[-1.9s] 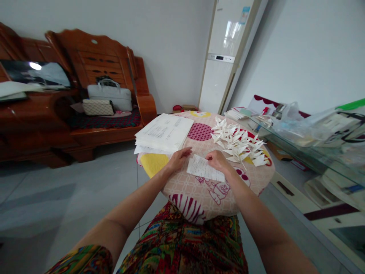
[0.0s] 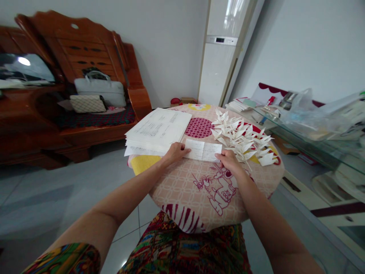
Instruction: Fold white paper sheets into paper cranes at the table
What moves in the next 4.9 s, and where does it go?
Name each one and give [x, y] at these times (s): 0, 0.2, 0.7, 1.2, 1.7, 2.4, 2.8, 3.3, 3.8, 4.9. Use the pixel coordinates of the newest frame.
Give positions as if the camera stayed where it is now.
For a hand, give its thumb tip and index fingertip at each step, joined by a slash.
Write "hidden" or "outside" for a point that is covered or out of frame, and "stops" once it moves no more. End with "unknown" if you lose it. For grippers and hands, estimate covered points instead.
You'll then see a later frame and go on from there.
left hand: [189, 150]/[183, 155] [189, 148]/[185, 152] [186, 150]/[185, 142] [186, 151]/[184, 141] [186, 151]/[184, 140] [187, 151]/[183, 139] [186, 150]/[191, 143] [191, 158]/[202, 157] [192, 159]/[204, 158] [197, 158]/[202, 155]
right hand: [216, 155]/[215, 160] [214, 154]/[213, 159] [215, 154]/[215, 159] [216, 155]/[216, 160] [216, 154]/[216, 160] [216, 155]/[216, 161] [216, 155]/[216, 159] [217, 155]/[218, 156] [207, 159]/[205, 160] [208, 159]/[207, 159]

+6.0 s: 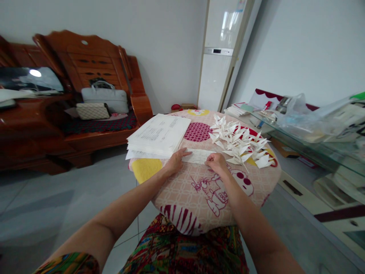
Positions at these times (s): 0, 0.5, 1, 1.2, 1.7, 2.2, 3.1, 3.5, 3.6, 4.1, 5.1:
white paper sheet: [198, 157] [204, 156] [203, 156] [197, 140] [203, 150] [203, 150] [203, 153] [203, 152] [203, 152] [202, 151] [201, 149]
left hand: [180, 160]/[191, 152] [191, 150]/[198, 143] [196, 150]/[201, 146] [192, 138]/[193, 135] [198, 145]/[192, 146] [192, 142]/[187, 142] [196, 149]/[196, 141] [196, 149]/[195, 143] [196, 149]/[195, 143] [198, 148]/[197, 142] [201, 149]/[200, 142]
right hand: [207, 162]/[207, 162] [217, 155]/[216, 153] [216, 149]/[216, 150] [216, 147]/[213, 147] [214, 151]/[214, 149] [214, 150]/[215, 149] [215, 150]/[216, 151] [212, 153]/[216, 143] [211, 153]/[212, 147] [211, 152]/[212, 149] [208, 152]/[207, 153]

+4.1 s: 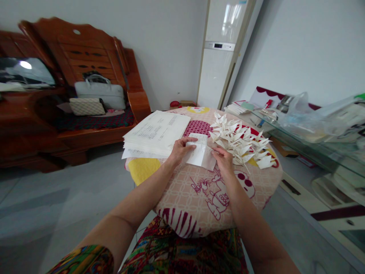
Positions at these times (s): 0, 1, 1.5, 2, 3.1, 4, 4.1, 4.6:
left hand: [198, 147]/[197, 141] [201, 149]/[200, 141] [203, 151]/[202, 144] [202, 151]/[201, 145] [201, 144]/[200, 143] [204, 150]/[205, 152] stops
right hand: [211, 151]/[212, 149] [208, 152]/[207, 153] [205, 152]/[206, 144] [206, 152]/[205, 149] [214, 151]/[209, 150] [207, 153]/[204, 150] stops

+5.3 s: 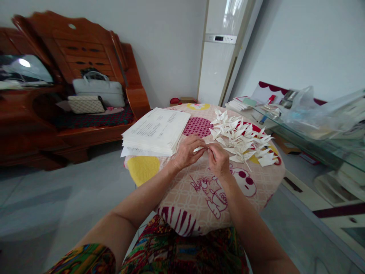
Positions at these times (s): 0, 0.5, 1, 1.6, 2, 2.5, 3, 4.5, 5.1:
white paper sheet: [201, 148] [201, 149] [200, 150] [201, 157] [200, 161] [200, 159] [195, 159] [198, 159] [200, 159]
left hand: [206, 150]/[206, 149] [206, 150]/[205, 150] [206, 151]/[205, 150] [207, 150]/[201, 151] [208, 151]/[201, 151] [207, 148]/[205, 142] [197, 151]/[196, 146] [189, 159]/[200, 159] [191, 167]/[199, 164]
right hand: [211, 150]/[204, 149] [210, 151]/[204, 149] [210, 151]/[203, 150] [210, 150]/[205, 151] [209, 150]/[206, 151] [206, 150]/[206, 153] [205, 155]/[204, 153] [205, 157]/[203, 156] [209, 155]/[204, 153]

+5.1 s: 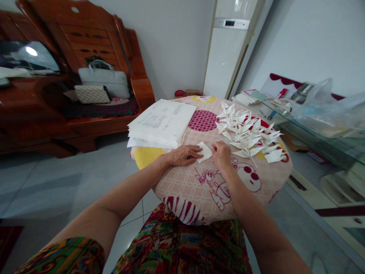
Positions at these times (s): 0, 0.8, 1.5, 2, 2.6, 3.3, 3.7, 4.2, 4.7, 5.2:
left hand: [195, 160]/[203, 158] [197, 164]/[205, 163] [195, 165]/[203, 162] [195, 166]/[203, 162] [196, 166]/[203, 163] [194, 163]/[197, 163] [196, 149]/[198, 144] [200, 144]/[205, 138] [204, 146]/[208, 148] [202, 151]/[209, 153]
right hand: [214, 149]/[209, 147] [197, 149]/[196, 145] [202, 165]/[202, 153] [204, 161]/[205, 150] [204, 158]/[198, 151] [199, 148]/[199, 144] [201, 148]/[199, 142] [207, 145]/[207, 142] [212, 148]/[212, 145] [216, 148]/[210, 147]

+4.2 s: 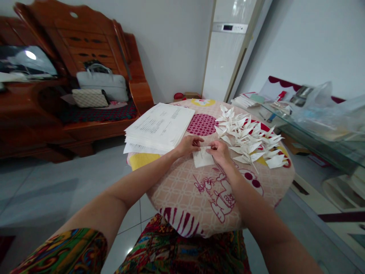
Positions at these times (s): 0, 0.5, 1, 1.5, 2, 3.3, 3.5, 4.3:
left hand: [200, 150]/[204, 143] [204, 152]/[208, 154] [201, 156]/[209, 158] [204, 164]/[207, 159] [206, 162]/[208, 159] [205, 156]/[204, 159] [206, 155]/[203, 158] [203, 155]/[201, 157]
right hand: [206, 151]/[207, 147] [212, 153]/[212, 150] [216, 153]/[210, 152] [214, 161]/[209, 161] [211, 160]/[209, 162] [212, 158]/[212, 161] stops

